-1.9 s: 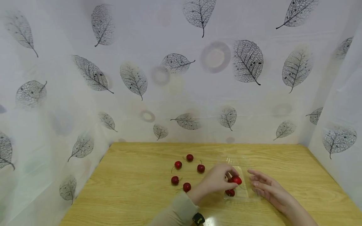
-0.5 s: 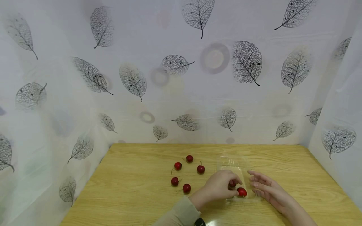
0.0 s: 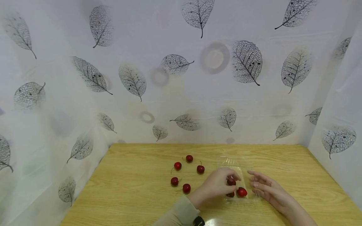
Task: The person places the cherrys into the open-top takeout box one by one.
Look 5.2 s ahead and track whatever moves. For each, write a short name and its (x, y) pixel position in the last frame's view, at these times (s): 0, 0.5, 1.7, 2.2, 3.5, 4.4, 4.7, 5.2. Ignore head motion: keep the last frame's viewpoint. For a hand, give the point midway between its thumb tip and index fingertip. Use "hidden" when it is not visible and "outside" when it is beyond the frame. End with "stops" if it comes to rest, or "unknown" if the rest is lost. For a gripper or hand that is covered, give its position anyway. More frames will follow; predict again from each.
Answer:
left hand: (239, 185) (234, 179) (214, 167) (202, 163) (180, 157) (176, 161) (177, 163) (178, 165)

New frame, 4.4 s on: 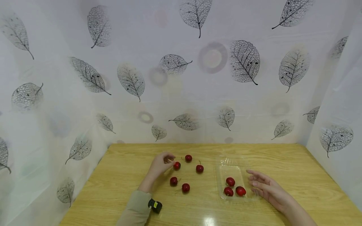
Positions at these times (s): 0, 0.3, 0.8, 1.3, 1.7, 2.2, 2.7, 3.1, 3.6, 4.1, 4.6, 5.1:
bright red cherry: (177, 166) (177, 166) (177, 165) (177, 165) (177, 165) (177, 165) (177, 164) (177, 164) (180, 162) (183, 162) (190, 161) (196, 161)
left hand: (175, 161) (176, 163) (177, 165) (178, 166) (178, 167) (178, 166) (178, 165) (178, 164) (180, 163) (184, 163) (190, 162) (198, 161)

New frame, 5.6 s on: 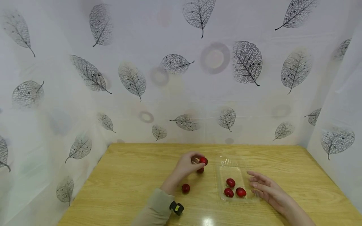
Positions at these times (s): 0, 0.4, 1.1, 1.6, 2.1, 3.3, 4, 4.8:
bright red cherry: (203, 161) (208, 161) (221, 166) (230, 168) (234, 173) (236, 181) (243, 185) (243, 185)
left hand: (204, 162) (210, 162) (222, 167) (232, 168) (236, 174) (238, 183) (237, 182) (236, 178)

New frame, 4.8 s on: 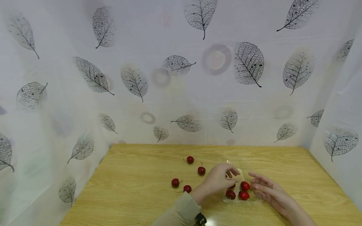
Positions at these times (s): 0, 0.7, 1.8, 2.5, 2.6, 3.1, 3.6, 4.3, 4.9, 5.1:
left hand: (238, 179) (236, 175) (221, 171) (206, 168) (204, 167) (192, 166) (182, 166) (177, 169) (175, 174) (175, 176)

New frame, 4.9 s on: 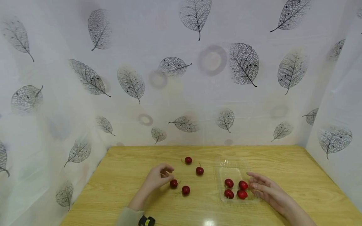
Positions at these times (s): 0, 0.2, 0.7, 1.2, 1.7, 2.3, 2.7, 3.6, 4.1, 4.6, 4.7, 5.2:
dark red cherry: (174, 183) (174, 183) (174, 183) (174, 183) (174, 183) (174, 184) (174, 183) (182, 177) (193, 173) (204, 168) (206, 168) (215, 168)
left hand: (173, 175) (173, 177) (173, 180) (173, 184) (174, 184) (174, 185) (174, 185) (182, 179) (193, 175) (204, 170) (207, 169) (216, 170)

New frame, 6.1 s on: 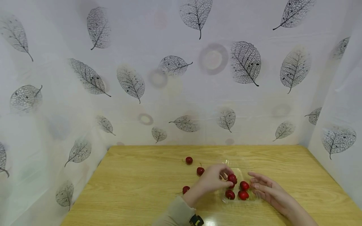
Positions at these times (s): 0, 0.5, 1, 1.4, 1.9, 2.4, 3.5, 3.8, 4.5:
dark red cherry: (232, 179) (233, 183) (232, 184) (234, 189) stops
left hand: (233, 181) (234, 185) (233, 186) (232, 186) (233, 185) (233, 183) (212, 165) (205, 160) (191, 155)

